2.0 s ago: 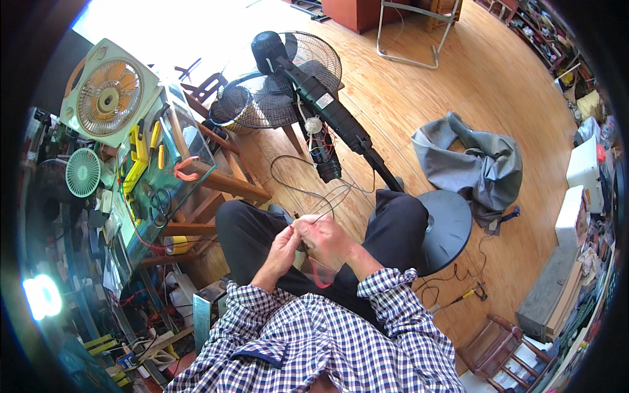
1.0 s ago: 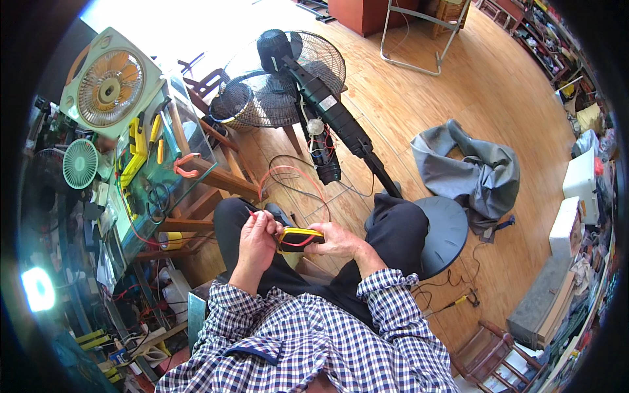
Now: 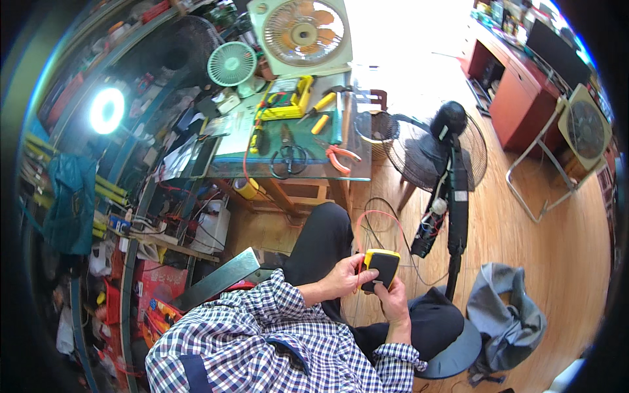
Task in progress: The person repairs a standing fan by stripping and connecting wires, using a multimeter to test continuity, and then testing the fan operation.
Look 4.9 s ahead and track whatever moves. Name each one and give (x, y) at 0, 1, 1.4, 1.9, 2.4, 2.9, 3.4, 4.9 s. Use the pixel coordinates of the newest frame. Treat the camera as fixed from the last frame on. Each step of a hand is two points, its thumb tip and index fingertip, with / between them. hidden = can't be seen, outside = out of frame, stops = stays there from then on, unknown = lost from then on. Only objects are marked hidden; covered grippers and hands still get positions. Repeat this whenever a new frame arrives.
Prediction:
yellow and black multimeter with leads: (379, 269) (223, 149) (230, 144) (246, 136) stops
black standing fan: (454, 182) (454, 182) (454, 182) (454, 182) (454, 182) (454, 182) (457, 179) (502, 199)
black fan power cord: (395, 221) (385, 244) (390, 246) (390, 246) (396, 238) (396, 222) (391, 207) (406, 213)
left hand: (377, 273)/(381, 261) (217, 139)/(222, 144) (219, 138)/(218, 137) (271, 166)/(274, 153) (406, 246)/(409, 242) (423, 217)/(421, 213) (424, 213)/(422, 209) (413, 200)/(413, 196)
right hand: (375, 285)/(375, 271) (380, 282)/(376, 277) (378, 279)/(374, 277) (377, 274)/(380, 272) (431, 271)/(437, 268) (476, 203)/(482, 202) (452, 167)/(464, 171) (506, 186)/(512, 190)

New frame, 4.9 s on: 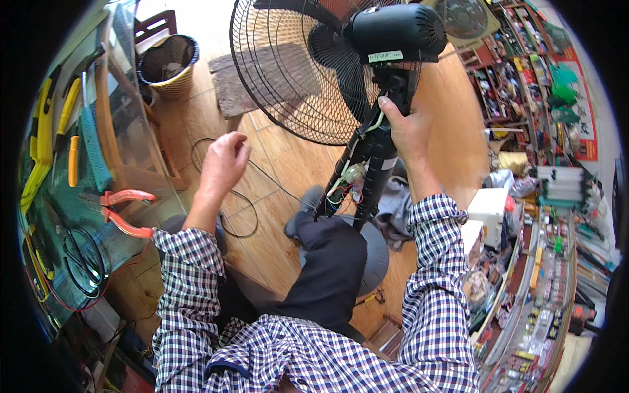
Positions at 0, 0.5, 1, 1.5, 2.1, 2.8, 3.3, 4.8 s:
black standing fan: (378, 113) (406, 119) (431, 121) (449, 153) (442, 173) (431, 175) (419, 155) (433, 157)
black fan power cord: (246, 167) (242, 164) (242, 162) (242, 162) (246, 168) (239, 161) (239, 161) (259, 190)
left hand: (247, 145)/(244, 139) (234, 149)/(230, 143) (237, 148)/(233, 141) (239, 147)/(236, 140) (247, 149)/(244, 143) (342, 211)/(348, 195) (380, 203)/(380, 178) (303, 190)/(301, 181)
right hand: (384, 98)/(389, 97) (413, 109)/(417, 106) (442, 122)/(443, 120) (458, 172)/(455, 165) (450, 191)/(451, 182) (444, 187)/(444, 178) (428, 174)/(429, 169) (446, 171)/(454, 163)

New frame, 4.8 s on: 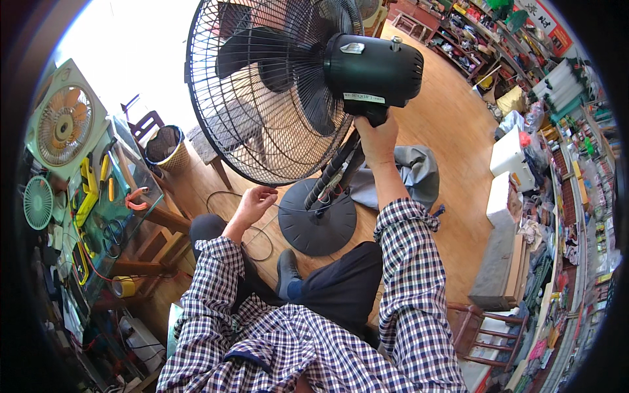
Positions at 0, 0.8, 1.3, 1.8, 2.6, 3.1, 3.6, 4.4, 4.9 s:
black standing fan: (339, 113) (341, 118) (354, 112) (350, 110) (356, 115) (359, 106) (370, 96) (336, 118) (327, 104)
black fan power cord: (251, 211) (234, 199) (233, 200) (237, 199) (239, 199) (242, 200) (242, 199) (242, 214) (241, 218)
left hand: (277, 196)/(276, 191) (271, 201)/(269, 197) (279, 198)/(277, 193) (283, 194)/(282, 189) (276, 194)/(274, 189) (280, 194)/(278, 189) (282, 195)/(279, 189) (258, 212)/(258, 206) (258, 222)/(257, 218)
right hand: (358, 116)/(366, 107) (371, 128)/(370, 118) (385, 133)/(384, 117) (379, 133)/(377, 112) (370, 123)/(366, 104) (381, 124)/(384, 103) (396, 122)/(401, 104) (373, 132)/(379, 118) (364, 144)/(377, 121)

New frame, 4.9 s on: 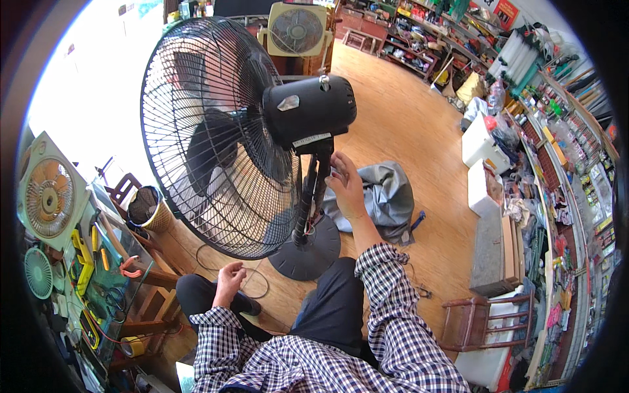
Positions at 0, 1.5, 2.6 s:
black fan power cord: (228, 267) (227, 246) (226, 264)
left hand: (245, 269)/(243, 265) (260, 268)/(257, 261) (258, 268)/(255, 263)
right hand: (327, 179)/(336, 153) (320, 160)/(331, 135) (307, 159)/(310, 144)

